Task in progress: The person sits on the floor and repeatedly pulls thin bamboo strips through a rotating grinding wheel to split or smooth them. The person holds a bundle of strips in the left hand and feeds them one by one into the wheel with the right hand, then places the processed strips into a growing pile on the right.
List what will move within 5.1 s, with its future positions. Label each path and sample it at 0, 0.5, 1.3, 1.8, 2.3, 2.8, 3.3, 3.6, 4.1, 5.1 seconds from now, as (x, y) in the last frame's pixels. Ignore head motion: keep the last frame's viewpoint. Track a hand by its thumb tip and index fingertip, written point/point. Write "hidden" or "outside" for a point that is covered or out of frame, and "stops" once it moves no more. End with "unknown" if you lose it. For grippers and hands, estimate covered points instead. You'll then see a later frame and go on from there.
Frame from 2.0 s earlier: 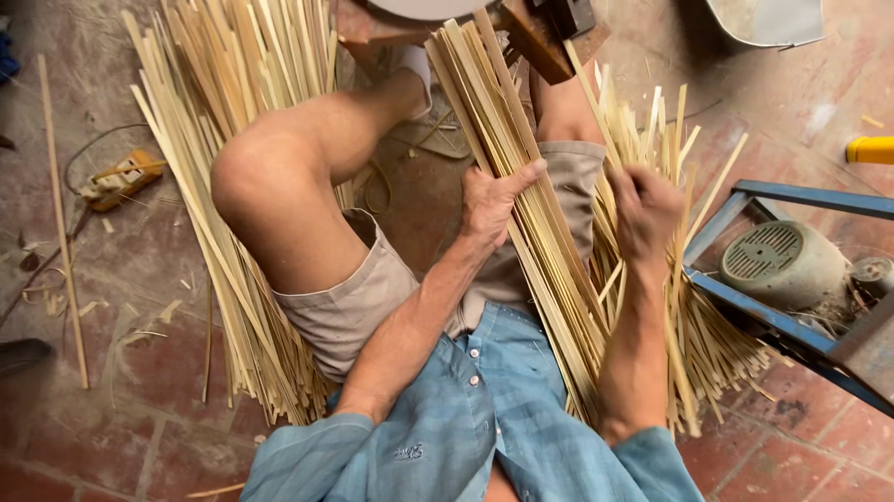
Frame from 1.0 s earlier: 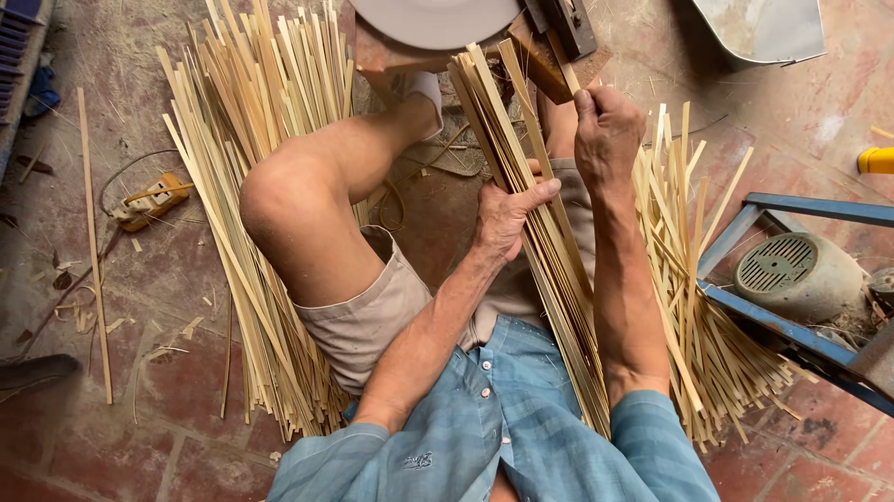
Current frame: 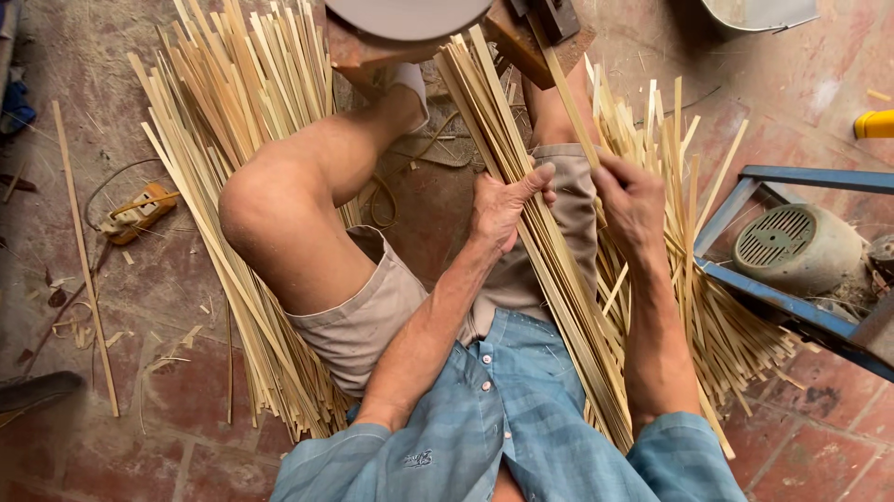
thin bamboo strip: (629, 230) (602, 149) hidden hidden hidden hidden hidden hidden hidden hidden
thin bamboo strip: hidden hidden (621, 214) (601, 150) hidden hidden hidden hidden hidden hidden
thin bamboo strip: hidden hidden hidden hidden (568, 211) (647, 234) (605, 154) (588, 135) hidden hidden
right hand: (597, 164)/(596, 151) (575, 92)/(569, 103) (603, 168)/(597, 163) (582, 101)/(580, 120) (578, 208)/(578, 203) (620, 180)/(616, 178) (577, 94)/(580, 92) (559, 68)/(563, 81) (606, 215)/(613, 198) (596, 130)/(592, 140)

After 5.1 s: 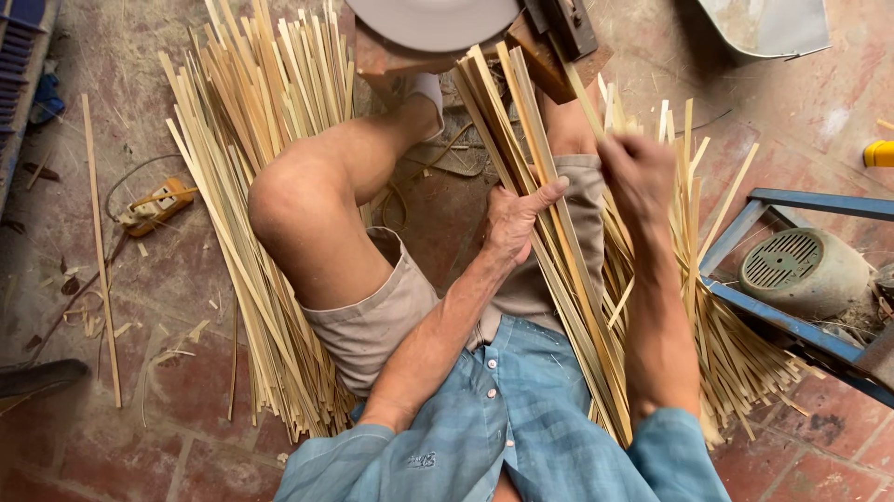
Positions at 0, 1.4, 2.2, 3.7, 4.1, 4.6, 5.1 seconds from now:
thin bamboo strip: hidden hidden hidden (609, 168) (649, 250) hidden hidden
thin bamboo strip: hidden hidden hidden hidden hidden (618, 225) (619, 184)
right hand: (605, 141)/(600, 151) (605, 149)/(605, 169) (610, 167)/(614, 156) (587, 99)/(584, 91) (634, 178)/(632, 171) (607, 218)/(610, 208) (587, 106)/(589, 127)

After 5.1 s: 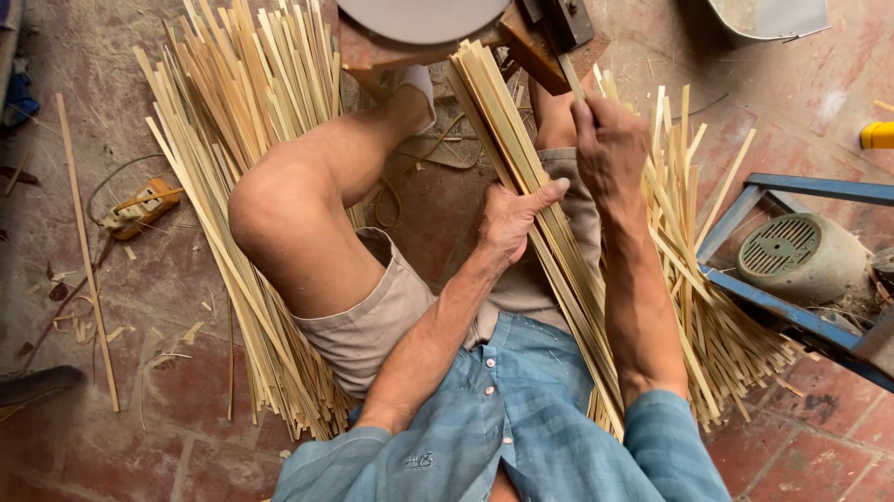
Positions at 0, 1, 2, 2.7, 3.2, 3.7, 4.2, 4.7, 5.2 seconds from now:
bundle of bamboo strips: (548, 230) (557, 239) (552, 219) (548, 224) (551, 223) (546, 228) (555, 227) (554, 227) (528, 202)
thin bamboo strip: hidden hidden (573, 220) (615, 177) (659, 245) hidden hidden hidden hidden
thin bamboo strip: hidden hidden hidden hidden hidden (609, 216) (604, 156) (668, 243) hidden
left hand: (560, 187)/(551, 183) (561, 205)/(559, 188) (554, 177)/(555, 171) (555, 182)/(553, 167) (558, 178)/(551, 166) (555, 179)/(554, 175) (560, 182)/(557, 174) (559, 181)/(554, 173) (537, 164)/(531, 160)
right hand: (580, 102)/(583, 123) (614, 204)/(620, 192) (592, 223)/(589, 210) (581, 110)/(584, 98) (640, 205)/(643, 193) (610, 205)/(612, 203) (578, 77)/(574, 84) (639, 224)/(651, 207) (611, 189)/(619, 178)

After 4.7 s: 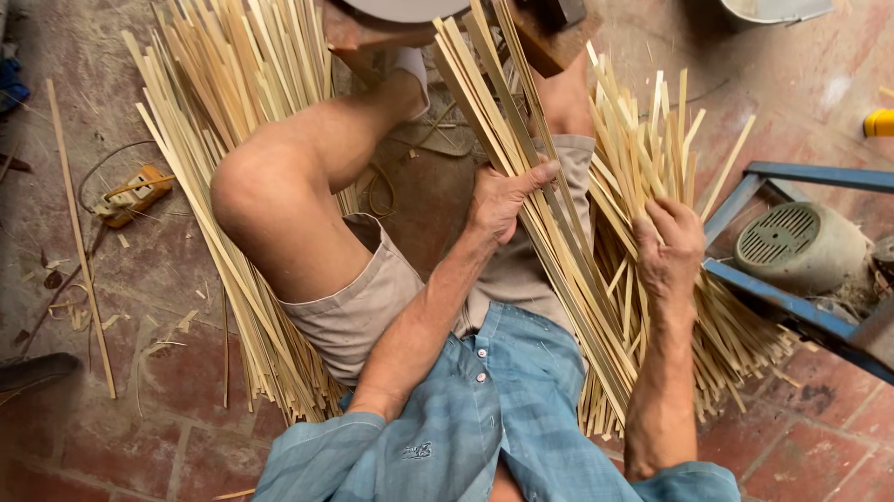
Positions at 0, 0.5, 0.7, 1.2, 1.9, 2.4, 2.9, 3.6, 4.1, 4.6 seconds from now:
bundle of bamboo strips: (545, 216) (518, 190) (529, 205) (529, 203) (534, 214) (535, 212) (533, 208) (523, 206) (532, 203) (530, 201)
thin bamboo strip: hidden (646, 246) (635, 216) (627, 213) hidden hidden hidden hidden hidden hidden
thin bamboo strip: hidden hidden hidden (537, 168) (619, 210) (598, 141) (653, 244) hidden hidden hidden
thin bamboo strip: hidden hidden hidden hidden hidden hidden (545, 174) (632, 218) (660, 242) hidden
thin bamboo strip: hidden hidden hidden hidden hidden hidden hidden hidden (541, 176) (613, 202)
left hand: (549, 169)/(544, 161) (525, 151)/(520, 148) (535, 160)/(529, 152) (536, 153)/(525, 143) (544, 159)/(537, 157) (542, 157)/(534, 154) (545, 156)/(534, 158) (518, 140)/(519, 139) (535, 151)/(526, 144) (537, 153)/(535, 150)
right hand: (630, 211)/(642, 194) (602, 177)/(609, 165) (573, 106)/(581, 108) (603, 160)/(611, 165) (611, 174)/(609, 167) (571, 73)/(569, 79) (621, 190)/(632, 183) (584, 111)/(576, 109) (622, 165)/(618, 163) (601, 192)/(606, 178)

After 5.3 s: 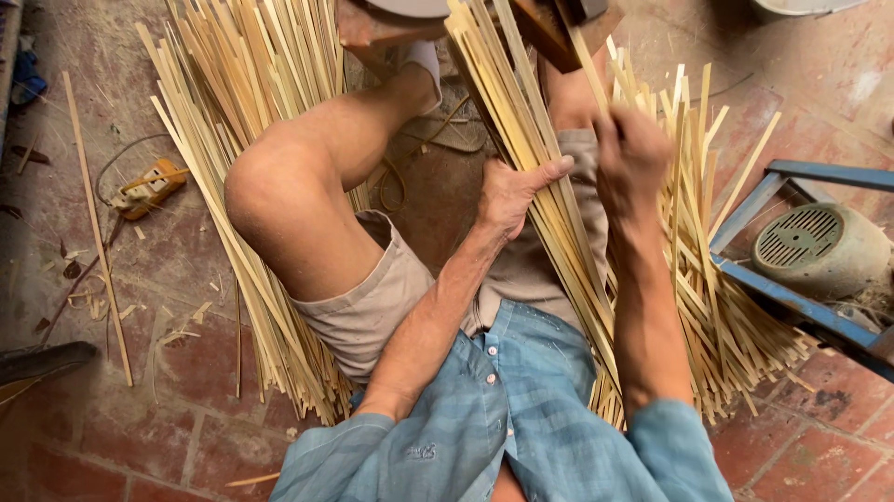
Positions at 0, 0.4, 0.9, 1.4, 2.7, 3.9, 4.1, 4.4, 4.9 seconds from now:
thin bamboo strip: hidden (587, 196) (626, 203) (605, 140) hidden hidden hidden hidden hidden
thin bamboo strip: hidden hidden hidden hidden hidden (630, 180) (614, 149) (649, 205) hidden
thin bamboo strip: hidden hidden hidden hidden hidden hidden hidden (561, 166) (611, 187)
left hand: (565, 164)/(558, 152) (569, 163)/(562, 157) (565, 166)/(560, 170) (564, 176)/(562, 169) (565, 168)/(562, 154) (565, 163)/(556, 164) (565, 175)/(558, 159) (558, 162)/(560, 151) (555, 156)/(556, 150)
right hand: (600, 120)/(605, 132) (590, 201)/(592, 182) (611, 192)/(621, 174) (578, 79)/(584, 85) (589, 78)/(594, 68) (610, 124)/(611, 98) (590, 82)/(588, 57) (630, 161)/(623, 150) (598, 170)/(592, 167)

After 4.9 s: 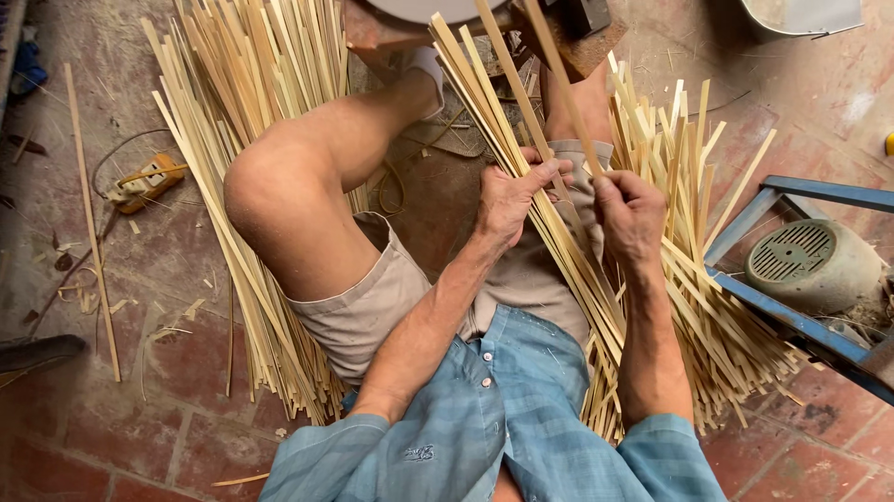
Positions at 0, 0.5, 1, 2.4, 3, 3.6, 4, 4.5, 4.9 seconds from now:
thin bamboo strip: (608, 195) (613, 141) (659, 219) hidden hidden hidden hidden hidden hidden
thin bamboo strip: hidden hidden hidden hidden (624, 196) (622, 167) hidden hidden hidden
thin bamboo strip: hidden hidden hidden hidden (540, 168) (544, 168) (565, 187) (618, 168) (617, 169)
left hand: (554, 163)/(555, 157) (552, 161)/(556, 154) (555, 163)/(552, 160) (549, 164)/(551, 155) (549, 167)/(550, 161) (553, 166)/(548, 165) (560, 170)/(558, 169) (560, 182)/(550, 172) (556, 175)/(556, 167)
right hand: (595, 178)/(589, 175) (587, 78)/(583, 63) (659, 206)/(672, 200) (652, 183)/(653, 181) (614, 149)/(611, 136) (609, 106)/(599, 120) (572, 195)/(572, 188) (589, 100)/(582, 88) (585, 99)/(580, 117)

